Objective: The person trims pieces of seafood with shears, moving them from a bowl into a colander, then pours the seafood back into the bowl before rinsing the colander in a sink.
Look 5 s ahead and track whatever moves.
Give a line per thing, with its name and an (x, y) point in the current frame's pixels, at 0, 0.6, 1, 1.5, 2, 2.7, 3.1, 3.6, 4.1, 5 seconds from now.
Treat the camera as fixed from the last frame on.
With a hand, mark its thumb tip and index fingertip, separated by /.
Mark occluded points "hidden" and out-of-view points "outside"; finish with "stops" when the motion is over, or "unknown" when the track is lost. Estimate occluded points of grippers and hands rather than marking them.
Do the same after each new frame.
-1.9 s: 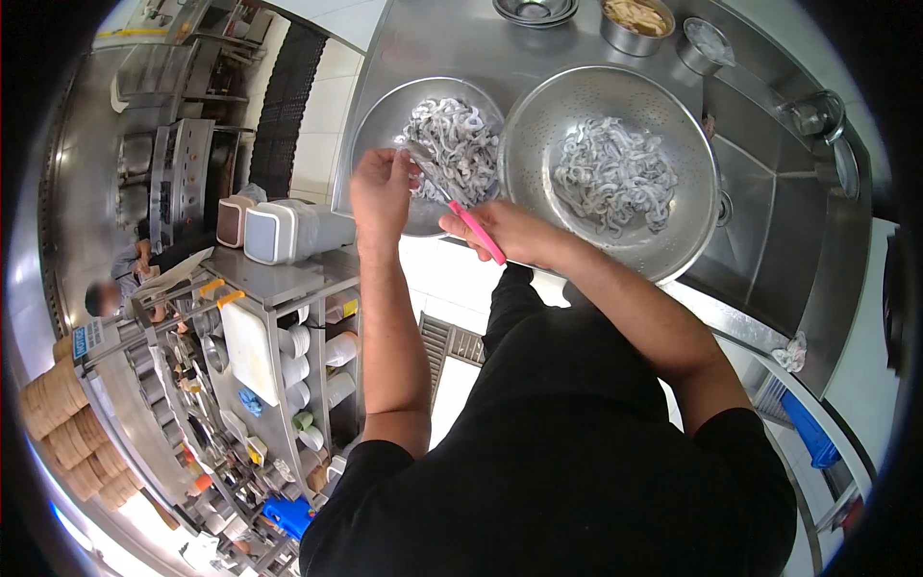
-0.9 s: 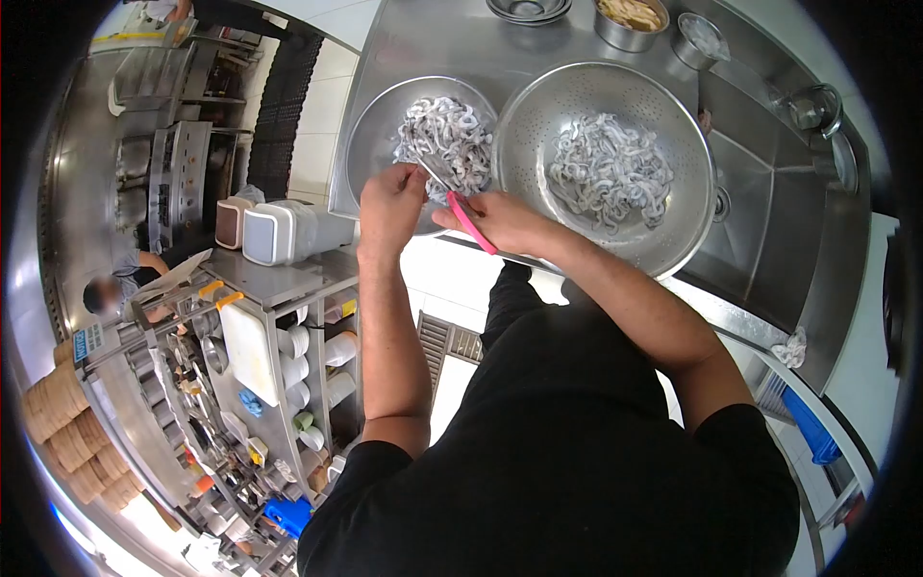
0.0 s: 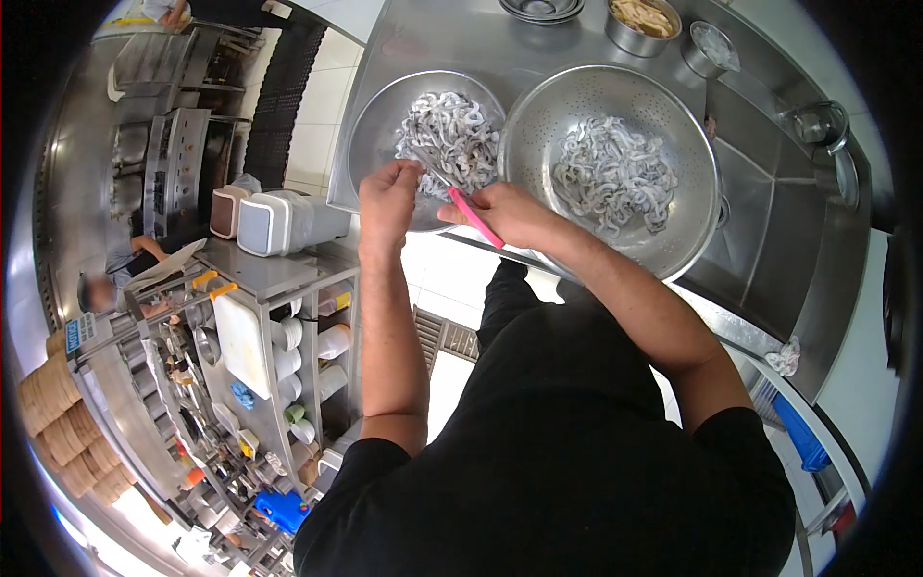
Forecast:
pink-handled kitchen shears: (454, 193) (451, 191) (448, 187) (452, 180) (561, 204) (703, 226) (712, 230) (706, 231) (705, 230) (674, 223)
left hand: (415, 164)/(423, 171) (415, 178)/(421, 185) (411, 178)/(418, 184) (419, 186)/(418, 193) (425, 170)/(414, 166) (589, 167)/(591, 152) (572, 154)/(571, 151) (589, 179)/(591, 168) (579, 150)/(589, 130) (576, 138)/(567, 123)
right hand: (439, 215)/(488, 236) (432, 209)/(485, 225) (432, 203)/(486, 220) (440, 190)/(489, 218) (550, 214)/(573, 248) (699, 232)/(686, 264) (708, 238)/(693, 267) (702, 238)/(689, 268) (700, 238)/(685, 265) (677, 232)/(659, 266)

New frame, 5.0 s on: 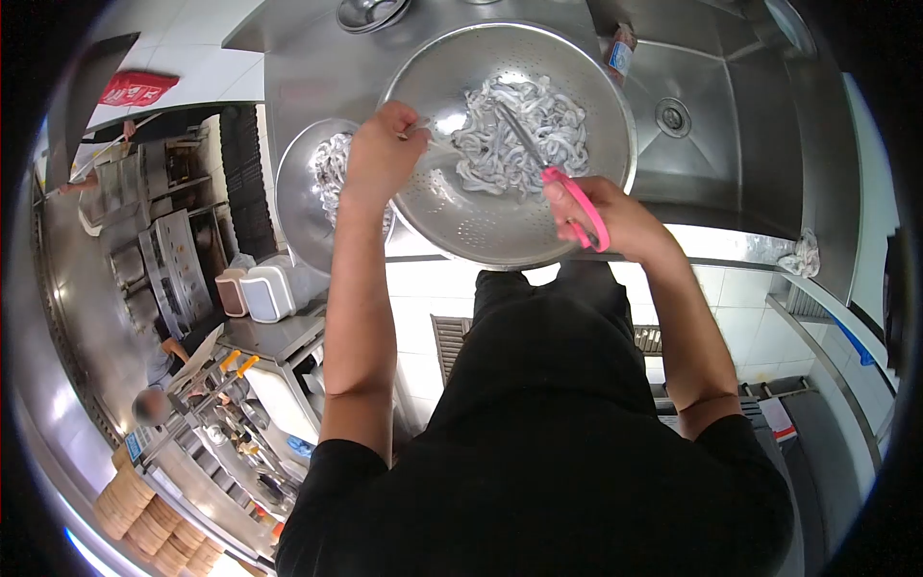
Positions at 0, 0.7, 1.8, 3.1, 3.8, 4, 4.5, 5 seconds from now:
pink-handled kitchen shears: (549, 175) (418, 200) (320, 231) (351, 254) (353, 248) stops
grey-white seafood piece: (428, 130) (365, 159) (321, 213) (314, 232) (315, 220) (314, 222) (322, 229) (322, 234)
left hand: (426, 134)/(414, 123) (356, 157)/(354, 146) (327, 223)/(336, 217) (318, 239)/(275, 208) (310, 222)/(307, 219) (311, 224)/(307, 223) (323, 232)/(320, 227) (320, 237)/(317, 231)
right hand: (545, 186)/(561, 226) (433, 187)/(430, 249) (315, 216)/(355, 250) (345, 271)/(392, 279) (345, 263)/(397, 270) (341, 265)/(396, 270) (327, 266)/(387, 270) (342, 273)/(392, 259)

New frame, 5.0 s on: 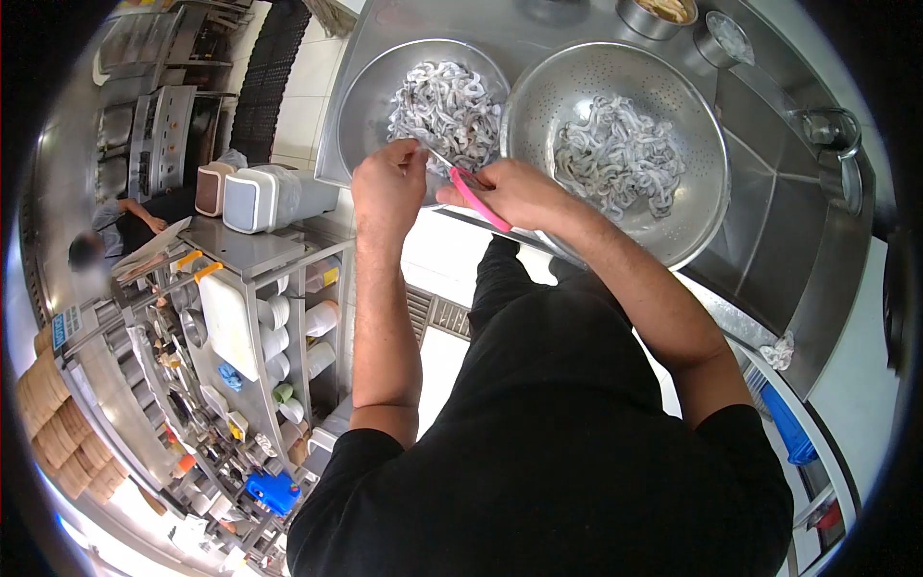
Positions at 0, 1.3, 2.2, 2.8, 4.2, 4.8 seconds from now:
pink-handled kitchen shears: (457, 175) (683, 146) (759, 227) (747, 232) (700, 217) (622, 200)
left hand: (421, 152)/(415, 145) (435, 136)/(431, 126) (597, 179)/(588, 164) (606, 177)/(604, 174) (587, 118)/(579, 107) (585, 103)/(585, 91)
right hand: (443, 202)/(489, 212) (687, 141)/(668, 183) (759, 232)/(733, 255) (744, 236)/(728, 266) (695, 228)/(677, 254) (642, 199)/(601, 251)

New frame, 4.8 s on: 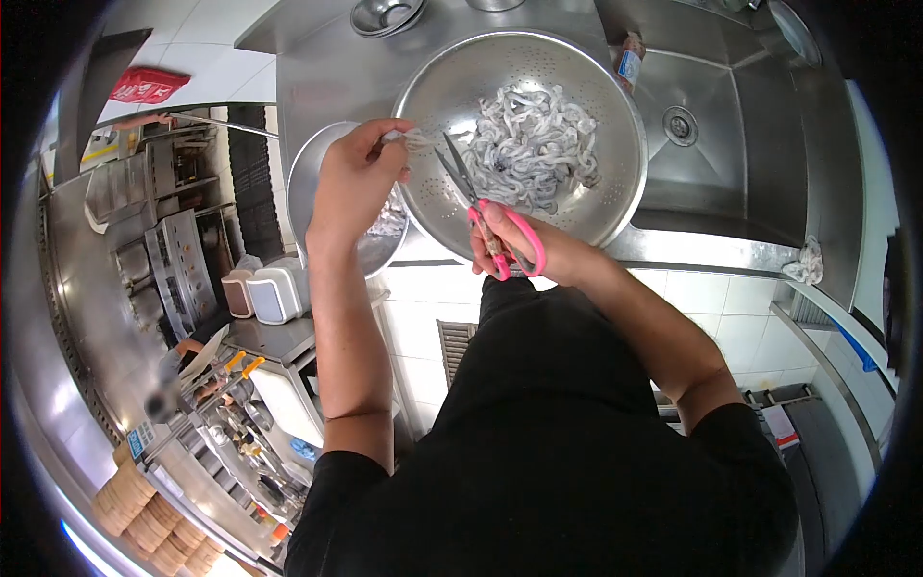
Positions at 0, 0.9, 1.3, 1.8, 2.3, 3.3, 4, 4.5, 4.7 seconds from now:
pink-handled kitchen shears: (480, 209) (374, 205) (333, 214) (348, 252) (363, 247) (358, 245) (350, 231) (531, 147) (587, 140)
grey-white seafood piece: (412, 140) (360, 185) (331, 206) (314, 224) (322, 218) (336, 235) (338, 224) hidden hidden
left hand: (397, 148)/(406, 129) (354, 200)/(364, 186) (328, 220)/(335, 212) (316, 227)/(305, 224) (318, 222)/(318, 215) (328, 236)/(334, 231) (336, 227)/(331, 214) (401, 176)/(401, 167) (494, 175)/(494, 160)
right hand: (492, 201)/(490, 263) (374, 197)/(403, 241) (328, 207)/(363, 238) (335, 253)/(385, 279) (350, 266)/(398, 276) (346, 270)/(399, 267) (335, 244)/(391, 254) (527, 151)/(547, 198) (584, 142)/(592, 192)

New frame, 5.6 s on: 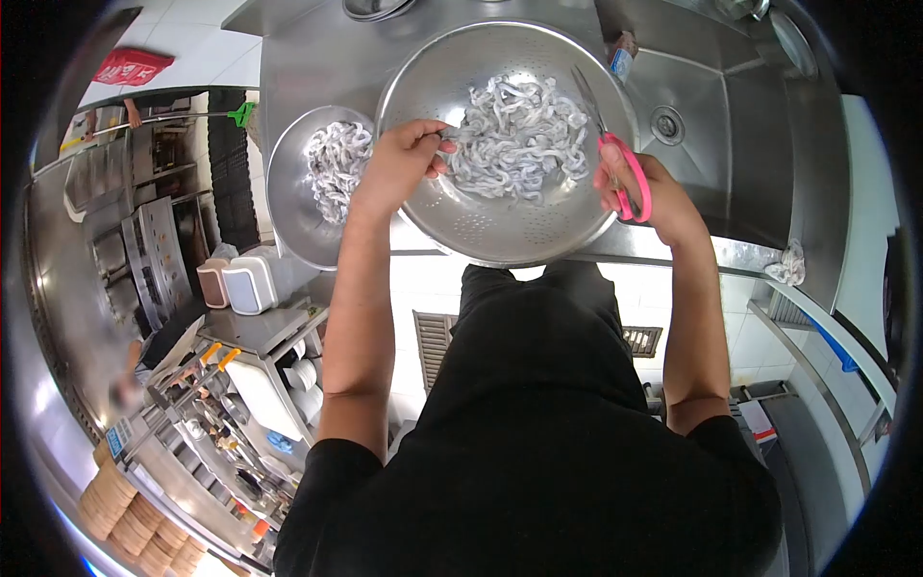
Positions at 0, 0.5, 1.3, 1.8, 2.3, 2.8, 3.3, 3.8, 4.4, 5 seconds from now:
pink-handled kitchen shears: (606, 140) (593, 142) (595, 141) (592, 139) (588, 142) (573, 153) (489, 227) (450, 206) (379, 214) (354, 237)
seafood piece with dark tip: (448, 143) (414, 151) (309, 176) (342, 155) (362, 148) (374, 145) (388, 137) (400, 166) (345, 201) (319, 223)
left hand: (437, 141)/(446, 129) (417, 161)/(414, 141) (295, 156)/(312, 183) (324, 148)/(341, 160) (349, 155)/(363, 144) (363, 145)/(379, 142) (384, 146)/(379, 126) (382, 156)/(388, 151) (331, 195)/(342, 194) (303, 214)/(321, 220)
right hand: (605, 145)/(603, 189) (593, 145)/(594, 191) (593, 144)/(593, 187) (584, 146)/(590, 187) (584, 149)/(589, 191) (563, 165)/(568, 197) (483, 259)/(496, 264) (441, 248)/(462, 245) (372, 259)/(400, 239) (344, 279)/(379, 248)

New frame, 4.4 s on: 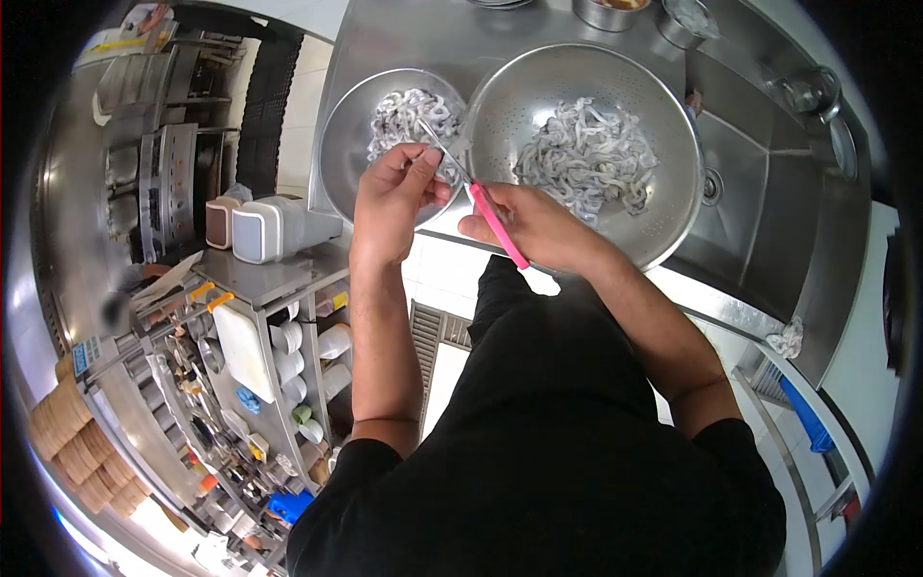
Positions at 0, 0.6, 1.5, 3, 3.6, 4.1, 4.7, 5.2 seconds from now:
pink-handled kitchen shears: (475, 189) (430, 204) (425, 193) (407, 187) (433, 147) (663, 150) (747, 224) (747, 279)
seafood piece with dark tip: (441, 164) (396, 179) (393, 174) (377, 175) (357, 180) (415, 159) (683, 26) outside
left hand: (431, 153)/(438, 157) (383, 164)/(397, 177) (387, 167)/(400, 176) (372, 177)/(382, 178) (353, 180)/(363, 183) (414, 164)/(405, 150) (687, 26)/(663, 41) outside
right hand: (460, 231)/(482, 220) (412, 243)/(447, 224) (410, 236)/(453, 216) (395, 218)/(441, 223) (420, 145)/(455, 191) (662, 152)/(647, 196) (741, 228)/(721, 255) (743, 281)/(722, 301)

